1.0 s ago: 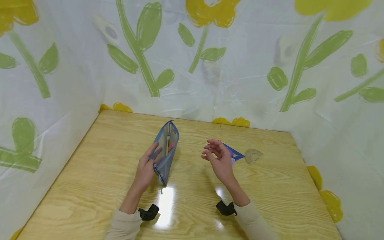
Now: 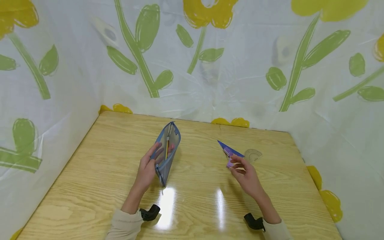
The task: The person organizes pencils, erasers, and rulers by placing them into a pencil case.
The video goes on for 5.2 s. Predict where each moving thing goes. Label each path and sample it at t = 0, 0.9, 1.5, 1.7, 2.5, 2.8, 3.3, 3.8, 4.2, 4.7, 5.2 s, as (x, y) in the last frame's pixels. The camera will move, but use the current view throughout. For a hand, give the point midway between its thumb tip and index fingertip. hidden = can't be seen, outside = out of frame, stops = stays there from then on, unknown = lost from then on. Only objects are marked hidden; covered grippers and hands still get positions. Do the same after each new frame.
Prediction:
light purple eraser: (230, 163) (230, 163) (230, 163) (230, 163) (228, 164) (227, 165) (223, 161) (213, 159) (204, 157) (193, 152) (177, 148)
right hand: (229, 163) (234, 167) (231, 167) (230, 166) (227, 167) (227, 168) (222, 164) (211, 162) (203, 160) (191, 155) (176, 151)

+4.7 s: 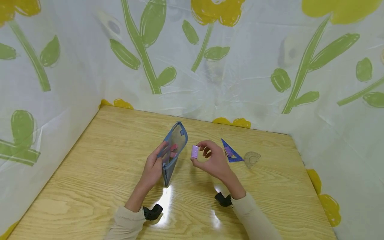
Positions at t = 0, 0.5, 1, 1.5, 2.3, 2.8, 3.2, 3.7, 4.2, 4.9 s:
light purple eraser: (195, 152) (179, 147) (170, 158) stops
right hand: (193, 155) (177, 149) (176, 152) (188, 151) (219, 154) (226, 151) (228, 150) (226, 153) (226, 155) (223, 155)

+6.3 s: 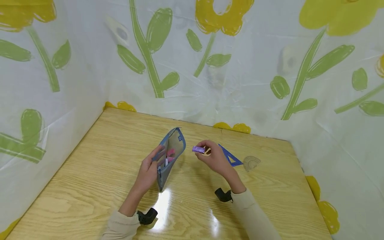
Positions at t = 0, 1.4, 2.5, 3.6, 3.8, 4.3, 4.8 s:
blue mesh pencil case: (170, 157) (168, 156) (157, 155) (172, 159) stops
dark purple patterned eraser: (199, 150) (175, 149) (160, 144) (171, 153) stops
blue triangle ruler: (230, 157) (230, 157) (231, 157) (227, 158) (225, 159) (223, 162) (219, 165)
left hand: (156, 153) (153, 153) (141, 153) (161, 158) (160, 158) stops
right hand: (195, 152) (197, 145) (235, 160) (227, 163) (227, 164) (224, 166) (221, 169)

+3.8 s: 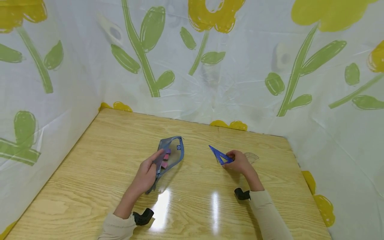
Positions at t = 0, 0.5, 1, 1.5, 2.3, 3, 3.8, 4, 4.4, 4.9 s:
blue triangle ruler: (221, 157) (219, 159) (215, 163) (214, 162) (217, 166) stops
clear triangle ruler: hidden (219, 160) (217, 164) (215, 162) (217, 164) (213, 166) (205, 156) (198, 148) (179, 143) (171, 145)
right hand: (224, 162) (221, 164) (218, 167) (219, 163) (220, 165) (216, 165) (204, 155) (197, 147) (182, 140) (173, 139)

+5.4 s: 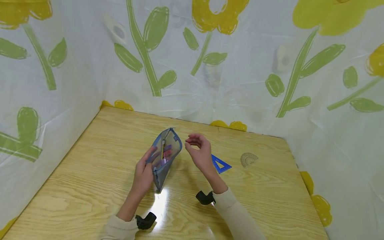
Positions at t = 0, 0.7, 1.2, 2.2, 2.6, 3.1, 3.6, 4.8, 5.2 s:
blue triangle ruler: (220, 165) (220, 165) (219, 161) (219, 160) (213, 155) (212, 150) (204, 137) (174, 139) (164, 149)
right hand: (185, 141) (215, 157) (217, 165) (213, 170) (208, 165) (205, 158) (196, 149) (172, 144) (170, 146)

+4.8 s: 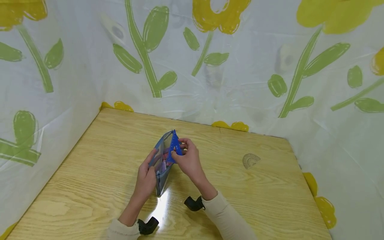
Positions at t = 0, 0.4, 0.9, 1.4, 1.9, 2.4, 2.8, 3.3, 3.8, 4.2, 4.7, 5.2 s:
blue triangle ruler: (174, 149) (168, 157) (165, 159) stops
clear protractor: (250, 160) (250, 160) (250, 160) (250, 160) (250, 160) (250, 160) (250, 160) (250, 160) (250, 162) (252, 165) (255, 173) (257, 178)
right hand: (173, 147) (171, 149) (170, 149) (183, 151) (214, 164) (248, 167) (254, 159) (248, 162) (248, 163) (250, 165) (252, 167) (253, 177)

